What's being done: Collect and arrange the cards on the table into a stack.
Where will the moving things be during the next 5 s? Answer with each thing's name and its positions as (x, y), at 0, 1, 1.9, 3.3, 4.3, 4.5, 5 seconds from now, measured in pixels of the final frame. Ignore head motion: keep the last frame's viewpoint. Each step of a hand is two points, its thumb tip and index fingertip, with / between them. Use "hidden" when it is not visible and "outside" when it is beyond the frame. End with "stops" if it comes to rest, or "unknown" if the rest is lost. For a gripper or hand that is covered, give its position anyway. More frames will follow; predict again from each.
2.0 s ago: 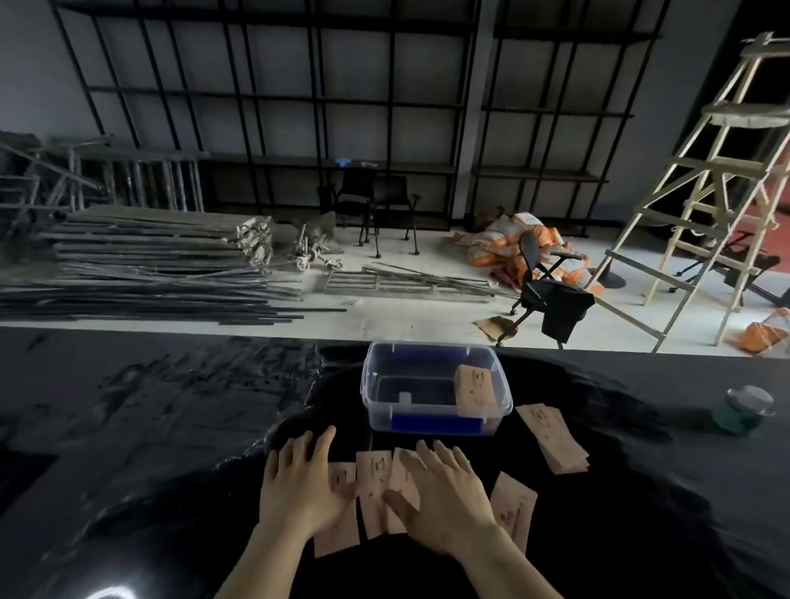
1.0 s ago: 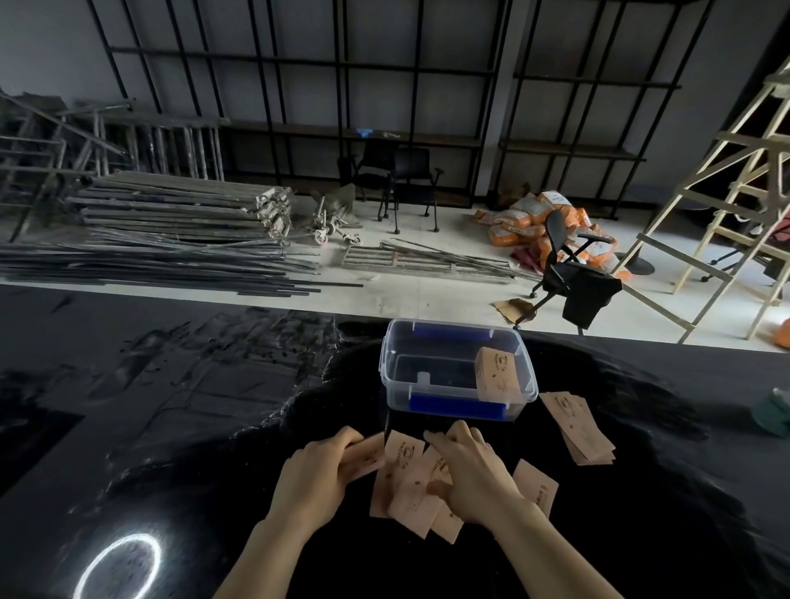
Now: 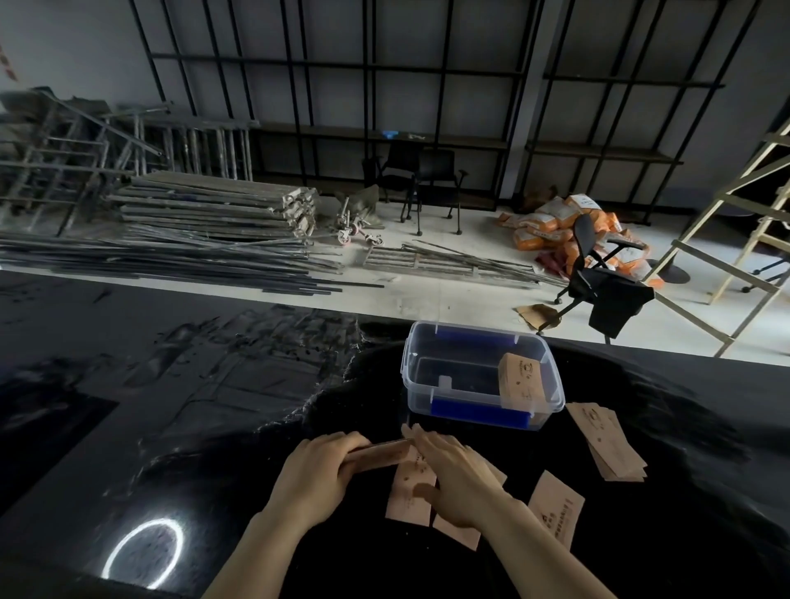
stack of brown cards: (377, 456) (379, 449) (415, 455) (448, 437) (439, 466) (457, 462) (454, 462)
brown paper card: (462, 521) (462, 521) (462, 521) (483, 445) hidden hidden hidden
brown paper card: (554, 510) (554, 510) (554, 510) (554, 510) (594, 545) (606, 542) (500, 449)
left hand: (358, 458)/(373, 444) (359, 457)/(378, 420) (393, 455)/(412, 430) (438, 459)/(456, 434) (431, 456)/(426, 438) (450, 451)/(442, 433) (445, 445)/(453, 442)
right hand: (414, 486)/(403, 420) (424, 500)/(416, 445) (434, 461)/(449, 411) (468, 428)/(484, 399) (567, 526)/(613, 506) (576, 528)/(617, 497) (507, 436)/(503, 422)

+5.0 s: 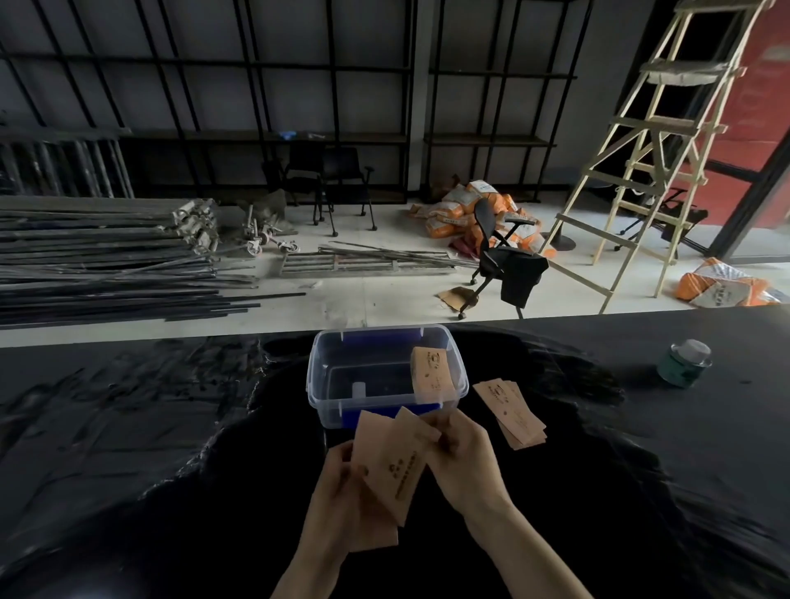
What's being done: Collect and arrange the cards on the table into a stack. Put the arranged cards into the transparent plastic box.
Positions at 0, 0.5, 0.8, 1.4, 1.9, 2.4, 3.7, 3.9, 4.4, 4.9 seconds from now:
stack of brown cards: (372, 482) (378, 470) (404, 474) (525, 417) (519, 413) (528, 424) (424, 428) (423, 437) (401, 461) (397, 467)
left hand: (361, 465)/(371, 459) (368, 452)/(373, 451) (398, 455)/(395, 448) (527, 426)/(513, 409) (526, 414)/(487, 391) (517, 441)/(506, 390) (416, 417)/(427, 425) (422, 441)/(423, 434) (379, 472)/(402, 430) (363, 432)/(377, 427)
right hand: (421, 441)/(414, 428) (382, 459)/(383, 458) (407, 459)/(408, 446) (532, 404)/(528, 401) (525, 407)/(535, 400) (523, 440)/(530, 404) (422, 433)/(426, 411) (418, 446)/(427, 418) (413, 430)/(410, 422) (424, 435)/(414, 445)

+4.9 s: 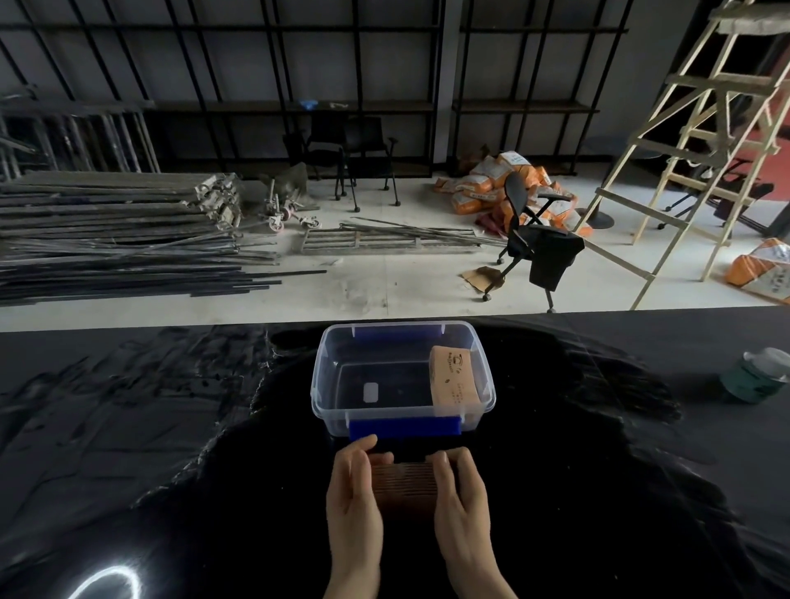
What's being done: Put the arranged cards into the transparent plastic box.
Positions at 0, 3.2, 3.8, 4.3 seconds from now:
stack of brown cards: (404, 487) (379, 411) (361, 382) (406, 398)
left hand: (365, 447)/(381, 440) (371, 398)/(368, 383) (349, 359)/(336, 359) (399, 380)/(374, 381)
right hand: (436, 448)/(423, 460) (421, 365)/(400, 384) (383, 468)/(391, 418) (511, 389)/(517, 361)

